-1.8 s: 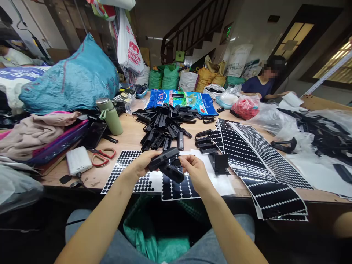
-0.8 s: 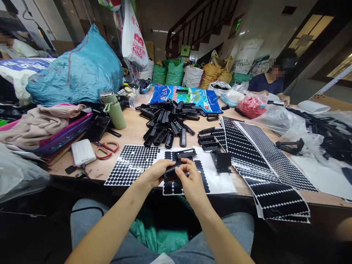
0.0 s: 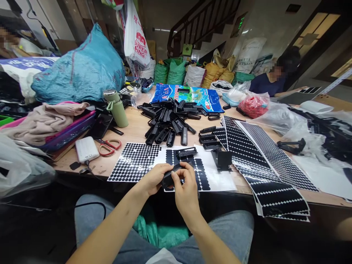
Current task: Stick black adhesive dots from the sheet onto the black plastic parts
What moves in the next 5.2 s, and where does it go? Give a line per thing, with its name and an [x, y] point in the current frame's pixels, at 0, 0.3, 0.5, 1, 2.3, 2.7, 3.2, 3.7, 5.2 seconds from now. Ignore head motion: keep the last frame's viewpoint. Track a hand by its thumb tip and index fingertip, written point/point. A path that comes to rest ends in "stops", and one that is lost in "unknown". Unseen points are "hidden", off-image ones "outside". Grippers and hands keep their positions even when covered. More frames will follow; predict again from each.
black plastic part: [171, 177] [158, 199] [142, 203] [134, 197] hidden hidden hidden hidden hidden
black plastic part: [186, 153] [186, 153] [186, 153] [186, 153] [154, 172] [155, 173] [153, 175] [155, 175] [172, 178]
left hand: [176, 166]/[173, 171] [161, 184]/[157, 194] [144, 191]/[139, 200] [140, 185]/[139, 191] [153, 173]/[151, 167] [153, 174]/[153, 166] [156, 179]/[155, 170] [158, 177]/[155, 169] [178, 183]/[177, 171]
right hand: [176, 173]/[174, 177] [166, 171]/[167, 170] [156, 171]/[155, 173] [146, 186]/[145, 190] [162, 150]/[162, 150] [161, 149]/[160, 149] [162, 172]/[162, 175] [168, 167]/[169, 167] [180, 175]/[179, 180]

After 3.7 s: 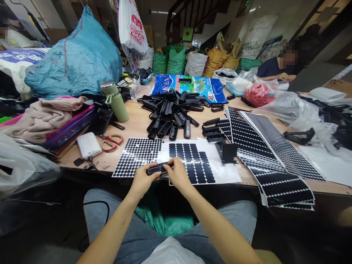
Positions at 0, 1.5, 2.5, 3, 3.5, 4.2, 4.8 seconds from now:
black plastic part: [158, 169] [176, 171] [178, 172] [184, 177] hidden hidden hidden
black plastic part: hidden hidden hidden hidden hidden [150, 118] [166, 148]
left hand: [162, 171]/[159, 163] [183, 177]/[182, 165] [186, 177]/[183, 165] [181, 183]/[179, 167] [155, 131]/[155, 123] [155, 128]/[150, 122] [161, 144]/[169, 144]
right hand: [172, 161]/[173, 161] [185, 169]/[184, 174] [187, 170]/[185, 174] [189, 173]/[195, 168] [178, 190]/[181, 184] [160, 150]/[159, 150] [185, 136]/[185, 141]

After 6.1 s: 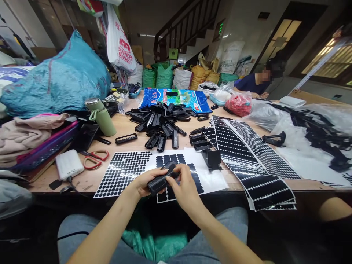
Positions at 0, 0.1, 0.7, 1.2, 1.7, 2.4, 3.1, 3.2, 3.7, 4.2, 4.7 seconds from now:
black plastic part: [162, 180] [164, 180] [167, 181] [165, 186] [167, 185] [169, 189] [137, 204] [137, 200] [138, 204] [157, 192] [158, 190]
left hand: [168, 171]/[170, 173] [168, 171]/[170, 174] [170, 173]/[173, 179] [172, 174]/[173, 182] [174, 174]/[176, 181] [175, 179]/[178, 183] [144, 191]/[147, 202] [141, 188]/[146, 199] [146, 188]/[151, 201] [157, 185]/[165, 186] [157, 182]/[164, 191]
right hand: [175, 172]/[177, 169] [185, 163]/[188, 161] [194, 163]/[193, 164] [172, 183]/[173, 189] [172, 186]/[171, 192] [175, 184]/[180, 182] [146, 170]/[146, 174] [145, 175]/[146, 179] [147, 194]/[147, 200] [193, 167]/[194, 167] [180, 175]/[181, 179]

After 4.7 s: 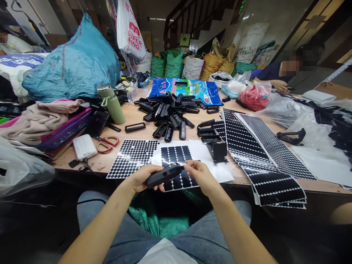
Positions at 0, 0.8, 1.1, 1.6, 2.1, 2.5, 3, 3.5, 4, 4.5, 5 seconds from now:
black plastic part: [135, 127] [135, 127] [135, 127] [135, 127] [136, 126] [138, 145] [140, 160] [149, 170] [166, 172] [170, 171] [169, 177]
left hand: [164, 168]/[170, 177] [167, 173]/[169, 183] [167, 173]/[169, 183] [152, 147]/[153, 148] [138, 131]/[135, 126] [140, 144]/[141, 140] [139, 154]/[147, 157] [152, 161]/[158, 163] [166, 166]/[172, 167] [171, 165]/[175, 170] [174, 168]/[178, 175]
right hand: [186, 163]/[187, 167] [180, 172]/[183, 177] [181, 173]/[182, 177] [184, 168]/[189, 167] [165, 155]/[165, 156] [161, 144]/[159, 142] [158, 142]/[158, 145] [161, 162]/[161, 167] [192, 159]/[194, 157] [200, 158]/[199, 161] [177, 176]/[178, 182]

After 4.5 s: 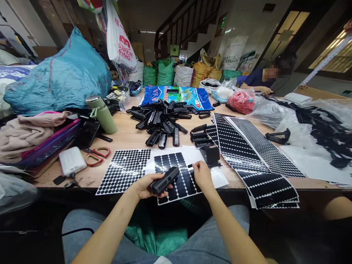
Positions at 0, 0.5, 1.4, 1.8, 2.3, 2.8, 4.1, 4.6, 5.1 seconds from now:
black plastic part: [164, 180] [160, 189] [164, 191] [166, 192] [171, 188] hidden hidden hidden hidden
black plastic part: hidden hidden hidden hidden hidden [157, 137] [148, 164] [153, 166] [169, 172]
left hand: [165, 173]/[170, 178] [167, 177]/[172, 184] [171, 179]/[175, 182] [172, 180]/[176, 184] [171, 181]/[178, 184] [157, 145]/[153, 137] [145, 160]/[153, 160] [151, 162]/[157, 163] [161, 167]/[166, 170]
right hand: [194, 164]/[193, 167] [170, 186]/[171, 192] [174, 187]/[173, 193] [175, 188]/[174, 194] [173, 188]/[184, 170] [168, 230]/[171, 205] [157, 159]/[157, 163] [164, 162]/[164, 164] [195, 169]/[195, 170]

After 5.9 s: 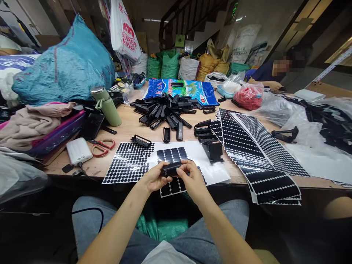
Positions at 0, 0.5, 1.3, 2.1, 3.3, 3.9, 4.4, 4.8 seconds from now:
black plastic part: [173, 169] [174, 170] [149, 189] [146, 179] [165, 173] [165, 177] stops
left hand: [170, 164]/[172, 165] [171, 164]/[173, 167] [149, 188]/[152, 185] [144, 175]/[149, 174] [155, 167]/[159, 165] [154, 171]/[160, 167] [155, 173]/[160, 170] [155, 174]/[161, 171]
right hand: [179, 169]/[179, 173] [181, 169]/[179, 173] [147, 163]/[146, 164] [157, 171]/[156, 175] [199, 158]/[198, 162] [181, 169]/[184, 174] [182, 172]/[184, 177] [184, 173]/[184, 177]

